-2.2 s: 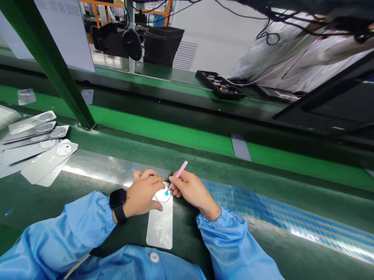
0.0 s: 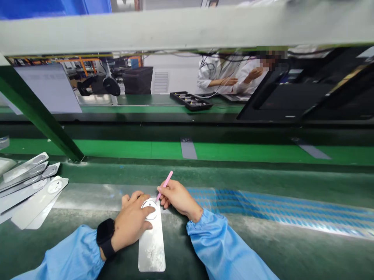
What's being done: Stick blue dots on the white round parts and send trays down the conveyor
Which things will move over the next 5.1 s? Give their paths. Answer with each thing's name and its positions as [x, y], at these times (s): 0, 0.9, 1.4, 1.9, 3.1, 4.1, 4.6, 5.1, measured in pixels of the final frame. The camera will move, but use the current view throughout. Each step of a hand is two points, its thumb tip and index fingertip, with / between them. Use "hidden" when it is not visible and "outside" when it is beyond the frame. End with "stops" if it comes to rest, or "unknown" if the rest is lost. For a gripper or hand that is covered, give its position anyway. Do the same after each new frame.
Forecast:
pink tweezers: [165, 186] [178, 177] [169, 145] [166, 139] [177, 177] stops
silver panel with white round part: [152, 236] [135, 148] stops
silver panel with white round part: [188, 148] [188, 148] [167, 142] [148, 151] [134, 220] [144, 219] [144, 222] [142, 223]
left hand: [149, 224]/[154, 214] [141, 169]/[142, 168] [156, 203]/[153, 192] [134, 175]/[131, 167] [148, 194]/[153, 189] [155, 201]/[160, 196] [150, 216]/[153, 206] [151, 217]/[154, 204]
right hand: [153, 187]/[159, 192] [172, 169]/[171, 177] [165, 152]/[170, 150] [161, 152]/[159, 154] [165, 177]/[170, 183] [166, 180]/[171, 185] [167, 181]/[171, 187] [167, 180]/[172, 188]

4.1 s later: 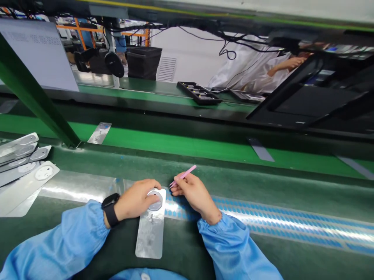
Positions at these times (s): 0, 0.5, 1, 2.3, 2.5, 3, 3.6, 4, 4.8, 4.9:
pink tweezers: [183, 176] [182, 177] [181, 177] [170, 185] [171, 184] [170, 184] [170, 183] [167, 183] stops
left hand: [157, 197]/[161, 192] [149, 211]/[153, 201] stops
right hand: [170, 176]/[174, 181] [170, 177]/[173, 182] [172, 176]/[175, 184] [158, 185]/[162, 194] [160, 184]/[163, 193] [160, 187]/[162, 195] [160, 184]/[163, 193] [159, 186]/[161, 192] stops

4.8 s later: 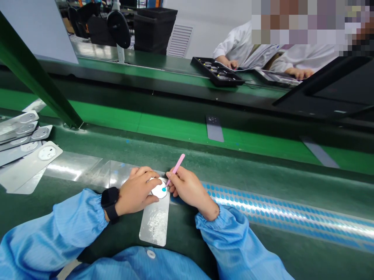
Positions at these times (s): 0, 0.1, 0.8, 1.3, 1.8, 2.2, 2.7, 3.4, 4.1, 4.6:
pink tweezers: [175, 170] [174, 169] [170, 170] [169, 170] [169, 170] [177, 164] [175, 164] [178, 164] [183, 163] [183, 163]
silver panel with white round part: [155, 212] [155, 213] [155, 213] [156, 213] [156, 212] [157, 213] [158, 215] [161, 218] [82, 96] [82, 96]
silver panel with white round part: [214, 128] [214, 128] [214, 128] [214, 128] [214, 128] [214, 128] [214, 128] [214, 128] [161, 113] [148, 120]
left hand: [156, 197]/[161, 186] [156, 197]/[161, 186] [157, 199]/[161, 186] [156, 198]/[159, 189] [156, 197]/[161, 194] [152, 195]/[160, 191] [152, 195]/[160, 190] [150, 193]/[156, 185] [164, 120]/[159, 116] [135, 121]/[140, 115]
right hand: [166, 173]/[168, 179] [166, 172]/[167, 179] [163, 173]/[166, 180] [163, 174]/[165, 180] [163, 174]/[162, 179] [167, 166]/[170, 173] [166, 165]/[168, 173] [166, 161]/[171, 169] [179, 159]/[176, 166] [172, 154]/[176, 166]

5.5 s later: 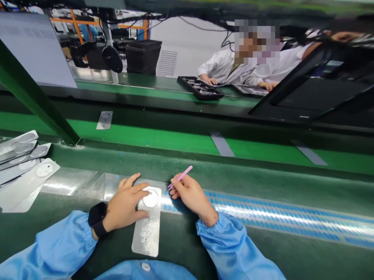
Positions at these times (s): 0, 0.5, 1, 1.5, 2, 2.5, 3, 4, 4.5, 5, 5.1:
pink tweezers: [180, 177] [177, 178] [164, 180] [164, 180] [164, 180] [164, 180] [167, 177] hidden hidden hidden [234, 176]
silver panel with white round part: [148, 222] [146, 218] [144, 221] [144, 219] [144, 218] [146, 218] [151, 220] [157, 199] [124, 117] stops
silver panel with white round part: [221, 144] [221, 144] [221, 144] [221, 144] [221, 144] [221, 144] [221, 144] [221, 144] [170, 143] [157, 135] [153, 132]
left hand: [146, 215]/[150, 197] [146, 217]/[149, 197] [148, 218]/[149, 199] [149, 217]/[151, 199] [148, 217]/[150, 199] [146, 216]/[150, 200] [145, 212]/[153, 201] [134, 169]/[141, 161] [170, 131]/[164, 127] unknown
right hand: [171, 179]/[171, 183] [166, 179]/[171, 185] [154, 183]/[158, 188] [155, 183]/[158, 188] [156, 183]/[158, 189] [156, 184]/[158, 189] [157, 180]/[159, 184] outside unknown

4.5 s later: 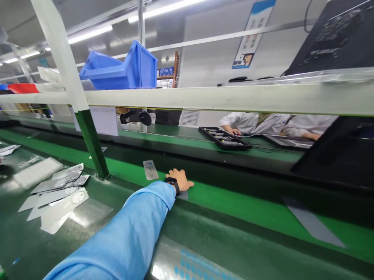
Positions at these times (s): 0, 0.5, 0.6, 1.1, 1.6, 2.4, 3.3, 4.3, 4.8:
pink tweezers: hidden hidden [245, 247] [195, 247] [192, 248] [180, 243] [180, 242] [178, 242] [183, 238]
silver panel with white round part: [183, 192] [168, 182] [164, 179] [141, 269] [144, 278] outside outside stops

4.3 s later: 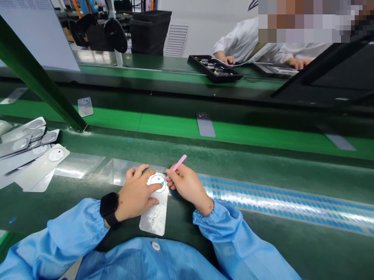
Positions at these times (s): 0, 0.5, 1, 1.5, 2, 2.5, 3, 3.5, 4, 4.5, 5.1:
pink tweezers: [175, 169] [179, 165] [179, 166] [184, 164] [183, 163] [184, 165] [190, 163] [186, 172] [184, 175] [181, 167] [171, 165]
silver panel with white round part: [154, 205] [152, 204] [151, 202] [146, 186] [138, 123] [120, 106] stops
silver panel with white round part: [205, 124] [205, 124] [205, 124] [205, 124] [205, 124] [180, 111] [175, 117] [153, 191] [153, 196] [154, 202] [154, 204]
left hand: [156, 201]/[161, 189] [154, 200]/[160, 187] [153, 199]/[159, 186] [149, 180]/[154, 169] [140, 112]/[146, 106] [180, 123]/[175, 119] [153, 118]/[158, 112] [145, 185]/[148, 174] [150, 193]/[155, 181] [156, 200]/[159, 179] [157, 200]/[160, 181]
right hand: [166, 170]/[168, 174] [169, 165]/[171, 170] [168, 165]/[171, 170] [175, 160]/[175, 169] [178, 158]/[174, 167] [181, 160]/[176, 168] [183, 162]/[181, 168] [176, 175]/[180, 178] [173, 178]/[177, 182] [169, 168]/[173, 175] [163, 167]/[165, 172]

